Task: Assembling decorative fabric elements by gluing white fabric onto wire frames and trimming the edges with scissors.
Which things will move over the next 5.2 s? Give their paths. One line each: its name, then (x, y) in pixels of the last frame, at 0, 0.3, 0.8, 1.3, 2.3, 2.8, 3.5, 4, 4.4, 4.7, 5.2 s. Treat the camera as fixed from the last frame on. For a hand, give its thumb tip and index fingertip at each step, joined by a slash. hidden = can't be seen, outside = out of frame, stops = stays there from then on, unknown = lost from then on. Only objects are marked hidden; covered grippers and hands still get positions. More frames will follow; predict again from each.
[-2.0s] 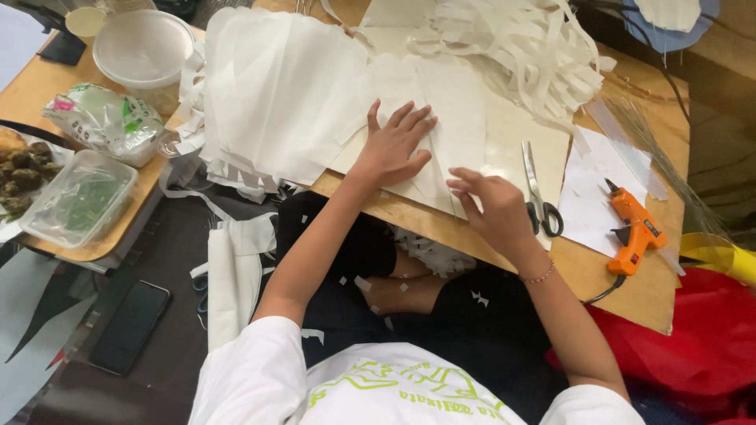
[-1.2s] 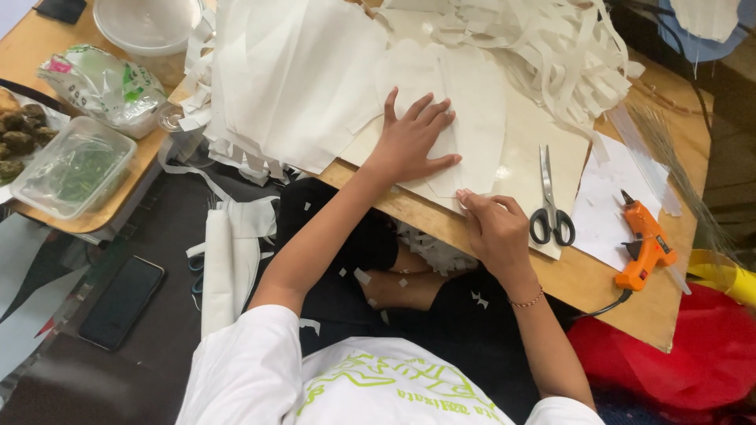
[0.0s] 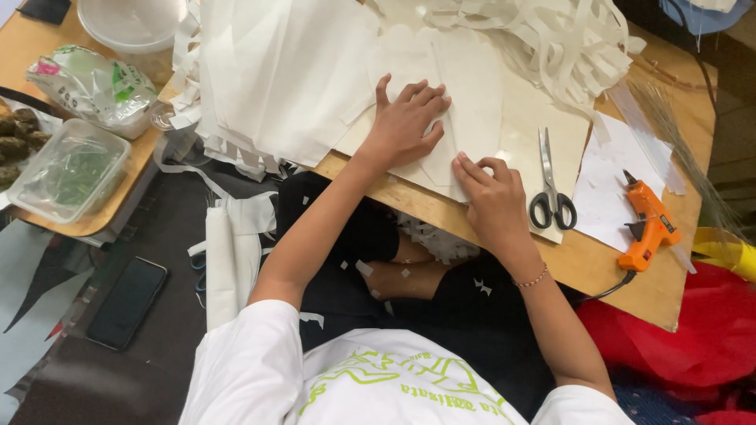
black-handled scissors: (549, 185) (549, 185) (549, 185) (549, 185) (551, 205) (513, 206) (493, 197) (494, 197) (493, 195) (493, 194) (563, 191)
left hand: (440, 122)/(446, 103) (452, 110)/(443, 113) (449, 126)/(443, 117) (456, 168)/(453, 112) (462, 178)/(455, 177) (461, 183)/(454, 179) (461, 181)/(457, 174) (460, 178)/(457, 172) (462, 178)/(459, 172) (462, 176)/(458, 170) (457, 189)/(450, 187)
right hand: (487, 191)/(457, 160) (481, 204)/(460, 182) (488, 222)/(460, 192) (478, 227)/(478, 216) (559, 237)/(576, 207) (540, 231)/(523, 203) (512, 217)/(500, 192) (514, 215)/(502, 190) (509, 216)/(498, 188) (508, 215)/(497, 188) (577, 219)/(569, 190)

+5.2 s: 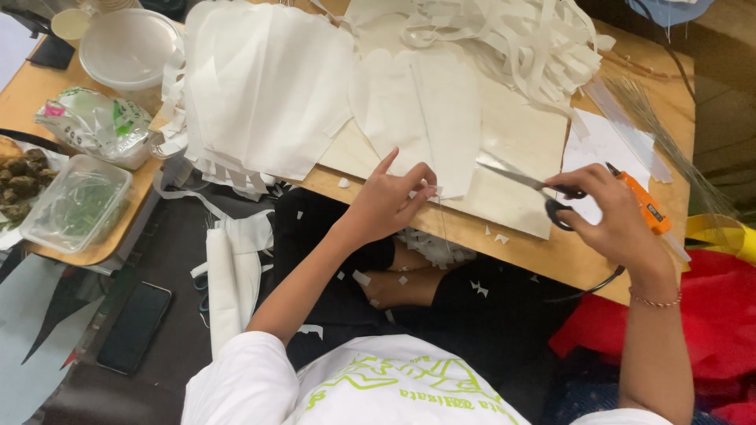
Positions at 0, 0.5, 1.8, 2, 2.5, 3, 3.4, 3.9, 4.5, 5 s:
black-handled scissors: (534, 184) (564, 195) (537, 149) stops
white fabric petal with wire rib: (421, 120) (420, 126) (430, 134) (429, 136) (428, 130) stops
left hand: (434, 191)/(428, 190) (426, 207)/(432, 204) (422, 141)/(417, 133) (429, 99)/(426, 97) (429, 89)/(424, 87) (424, 87)/(418, 89) (428, 86)/(421, 90) (385, 58)/(380, 56) (472, 203)/(475, 176) (375, 237)/(385, 237)
right hand: (557, 212)/(546, 184) (582, 228)/(576, 196) (483, 170)/(489, 143) (422, 212)/(420, 186) (397, 249)/(418, 232) (414, 242)/(418, 220) (402, 252)/(412, 268) (440, 223)/(446, 204) (462, 200)/(470, 188) (514, 181)/(516, 170)

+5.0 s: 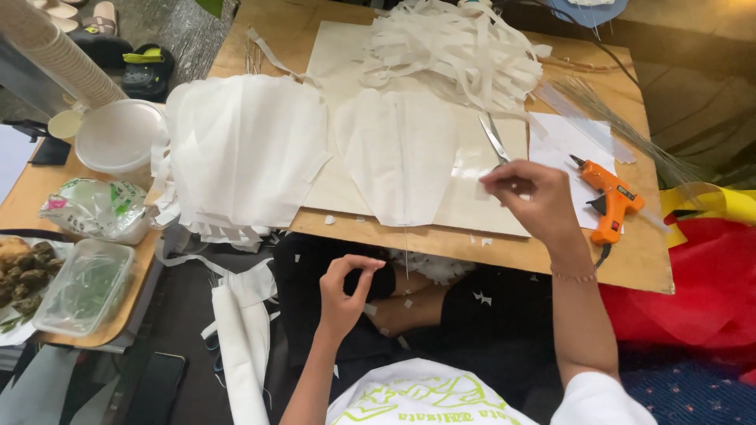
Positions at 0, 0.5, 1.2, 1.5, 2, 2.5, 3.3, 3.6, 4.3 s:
thin metal wire: hidden hidden hidden hidden hidden (641, 122) (684, 77) (583, 169) (441, 225)
left hand: (369, 265)/(378, 264) (346, 294)/(356, 287) (351, 292)/(361, 285) (351, 291)/(362, 282) (352, 292)/(361, 284) (352, 293)/(361, 284) (336, 267)/(336, 261) (374, 238)/(371, 231) (444, 182)/(445, 166)
right hand: (486, 190)/(486, 179) (359, 72)/(353, 48) (495, 62)/(494, 55) (618, 133)/(621, 123) (626, 123)/(623, 123) (647, 112)/(633, 117) (681, 70)/(685, 66) (589, 144)/(599, 137) (434, 279)/(436, 265)

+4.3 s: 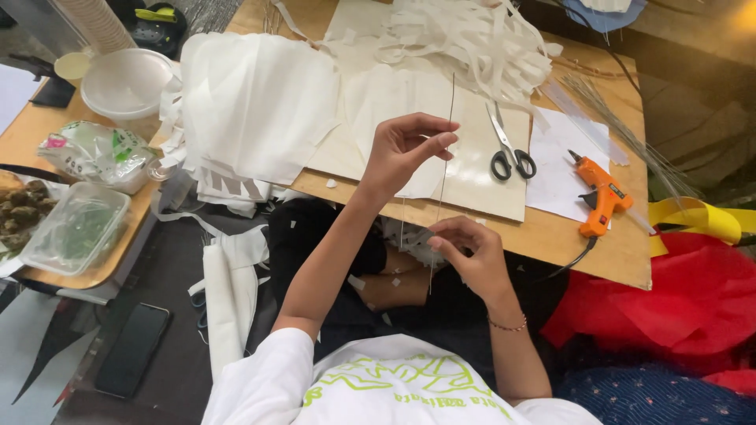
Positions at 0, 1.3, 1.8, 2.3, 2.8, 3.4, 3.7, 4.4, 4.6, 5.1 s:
thin metal wire: (443, 184) (426, 147) (414, 146) (386, 135) (393, 145) (402, 97) (407, 103) (401, 104) (409, 103) (399, 107)
left hand: (453, 137)/(455, 123) (425, 102)/(420, 98) (391, 73)/(391, 67) (351, 36)/(352, 35) (361, 68)/(357, 56) (397, 148)/(405, 129) (409, 151)/(413, 134) (415, 155)/(413, 142) (413, 159)/(412, 146) (402, 151)/(403, 146)
right hand: (430, 240)/(432, 227) (439, 260)/(439, 267) (445, 259)/(446, 260) (422, 248)/(421, 250) (415, 232)/(414, 229) (410, 216)/(410, 210) (411, 221)/(410, 217) (413, 225)/(413, 222) (410, 227)/(409, 225) (410, 231)/(409, 231)

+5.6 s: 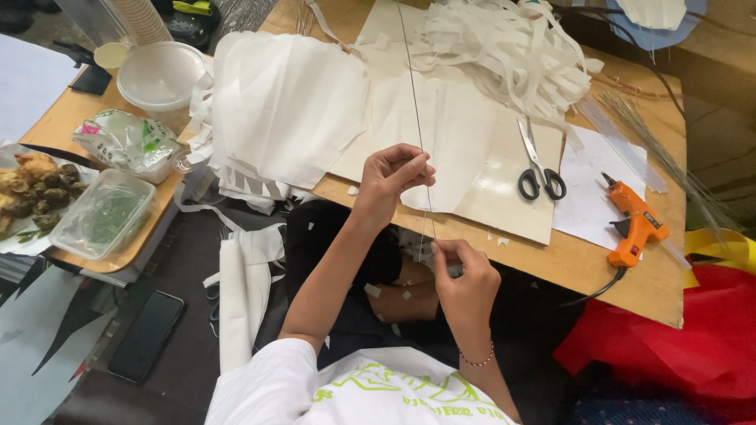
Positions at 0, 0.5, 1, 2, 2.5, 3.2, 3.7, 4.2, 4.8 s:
thin metal wire: (419, 125) (422, 127) (495, 167) (515, 178) (532, 176) (543, 183) (541, 180) (555, 185) (552, 184)
left hand: (423, 159)/(426, 156) (423, 147)/(426, 144) (479, 190)/(486, 186) (448, 216)/(447, 213) (445, 221)/(444, 227) (441, 231)/(434, 243) (436, 240)/(429, 248) (449, 250)/(439, 261) (454, 257)/(443, 262)
right hand: (437, 244)/(434, 247) (431, 246)/(431, 247) (506, 156)/(504, 128) (531, 165)/(535, 162) (550, 163)/(557, 155) (604, 148)/(606, 141) (598, 145)/(603, 144) (614, 145)/(617, 139) (622, 136)/(627, 130)

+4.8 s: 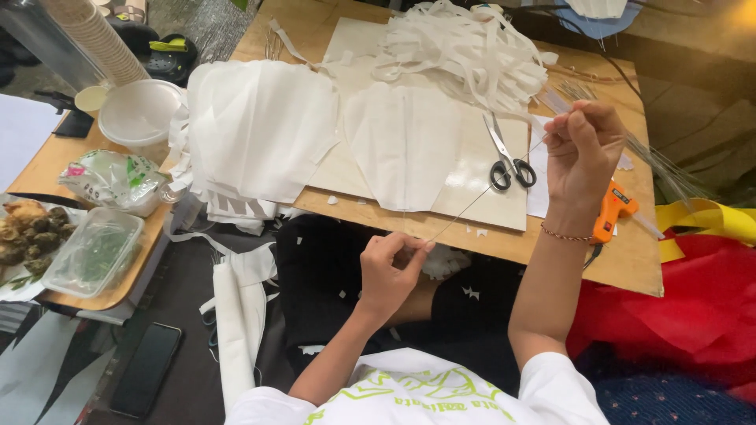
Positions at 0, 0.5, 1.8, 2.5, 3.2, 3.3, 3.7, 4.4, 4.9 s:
thin metal wire: (515, 165) (504, 144) (483, 113) (382, 159) (381, 175) stops
left hand: (433, 246)/(424, 253) (400, 235)/(396, 238) (407, 221)/(408, 215) (394, 240)/(384, 232) (381, 144)/(378, 123) (380, 145)/(376, 125) (380, 143)/(373, 121) (375, 143)/(369, 120) (374, 144)/(369, 122)
right hand: (572, 114)/(576, 108) (618, 30)/(617, 26) (545, 16)/(547, 18) (376, 86)/(374, 77) (421, 167)/(420, 153) (428, 183)/(425, 171) (410, 199)/(413, 179) stops

